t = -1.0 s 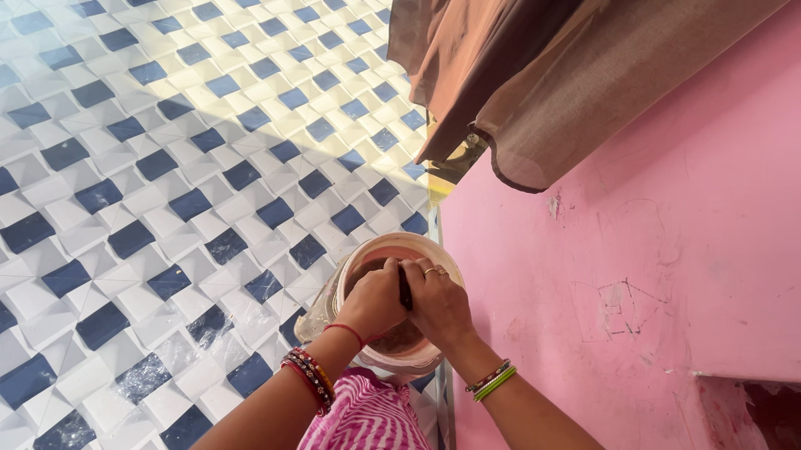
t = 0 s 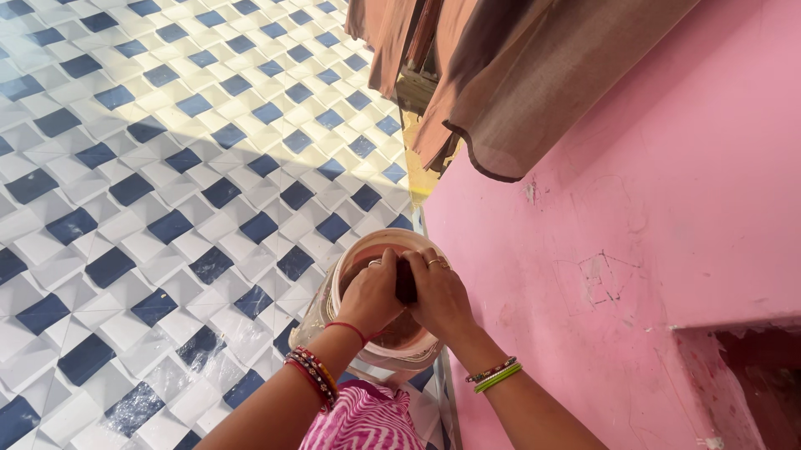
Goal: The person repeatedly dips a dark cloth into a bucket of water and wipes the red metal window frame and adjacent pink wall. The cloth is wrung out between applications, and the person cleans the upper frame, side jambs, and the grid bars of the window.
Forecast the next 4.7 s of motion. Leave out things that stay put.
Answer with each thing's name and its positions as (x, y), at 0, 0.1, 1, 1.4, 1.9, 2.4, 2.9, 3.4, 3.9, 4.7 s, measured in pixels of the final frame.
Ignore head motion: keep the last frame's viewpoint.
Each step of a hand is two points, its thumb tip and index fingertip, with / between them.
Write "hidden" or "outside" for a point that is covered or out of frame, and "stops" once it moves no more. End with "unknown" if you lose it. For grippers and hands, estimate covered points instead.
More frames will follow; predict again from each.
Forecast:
dark maroon cloth: (404, 280) (408, 281) outside outside hidden hidden hidden outside hidden hidden
left hand: (400, 295)/(392, 264) (410, 303)/(395, 261) outside outside unknown
right hand: (414, 298)/(405, 258) (416, 306)/(410, 252) outside outside unknown

